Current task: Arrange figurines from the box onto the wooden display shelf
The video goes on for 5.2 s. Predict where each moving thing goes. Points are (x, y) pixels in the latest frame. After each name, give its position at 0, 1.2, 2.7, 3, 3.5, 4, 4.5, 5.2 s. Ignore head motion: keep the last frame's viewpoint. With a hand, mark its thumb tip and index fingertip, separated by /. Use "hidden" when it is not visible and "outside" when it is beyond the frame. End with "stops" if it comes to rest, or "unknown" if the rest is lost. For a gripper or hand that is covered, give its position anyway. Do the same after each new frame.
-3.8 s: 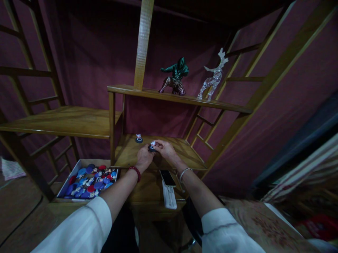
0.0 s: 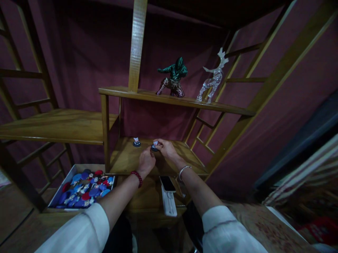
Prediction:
left hand: (152, 154)/(153, 148) (156, 155)/(153, 147) (155, 155)/(152, 148) (155, 155)/(151, 148) (154, 155)/(152, 147) (140, 154)/(142, 151) (137, 153)/(138, 148) (137, 152)/(138, 149)
right hand: (155, 146)/(152, 143) (153, 144)/(151, 139) (151, 145)/(149, 140) (151, 145)/(148, 140) (151, 144)/(149, 137) (143, 146)/(138, 144) (141, 149)/(137, 148) (141, 148)/(137, 148)

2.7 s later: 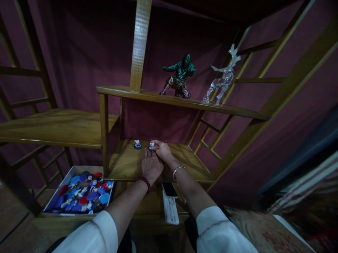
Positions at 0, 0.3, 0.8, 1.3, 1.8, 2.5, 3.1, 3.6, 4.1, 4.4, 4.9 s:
left hand: (157, 159)/(153, 151) (157, 159)/(153, 151) (156, 159)/(154, 150) (141, 158)/(143, 154) (138, 156)/(139, 151) (138, 156)/(138, 151) (139, 153)/(139, 151) (150, 160)/(151, 155) stops
right hand: (153, 148)/(150, 142) (152, 148)/(150, 142) (153, 147)/(151, 140) (145, 149)/(139, 147) (142, 152)/(138, 151) (142, 151)/(138, 151) (143, 154)/(140, 153) (158, 152)/(156, 149) stops

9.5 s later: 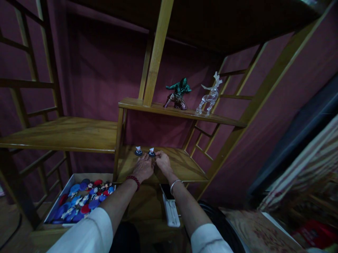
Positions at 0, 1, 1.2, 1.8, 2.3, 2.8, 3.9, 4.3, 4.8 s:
left hand: (153, 164)/(153, 157) (149, 166)/(154, 164) (146, 172)/(151, 171) (120, 203)/(124, 193) (93, 216)/(99, 205) (79, 217)/(82, 215) (79, 209)/(86, 202) (78, 207)/(84, 201) (83, 205)/(85, 196)
right hand: (157, 157)/(155, 154) (157, 159)/(156, 156) (151, 166)/(149, 164) (120, 197)/(113, 199) (98, 206)/(90, 206) (96, 209)/(92, 207) (96, 194)/(94, 193) (96, 196)/(94, 194) (93, 198)/(93, 194)

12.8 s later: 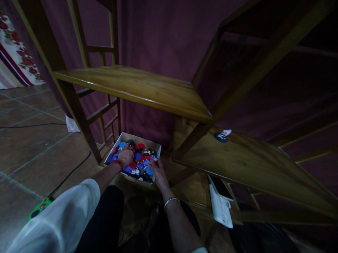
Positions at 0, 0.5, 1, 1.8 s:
left hand: (131, 156)/(136, 153) (146, 163)/(148, 160) (144, 159)/(144, 155) (144, 173)/(146, 176)

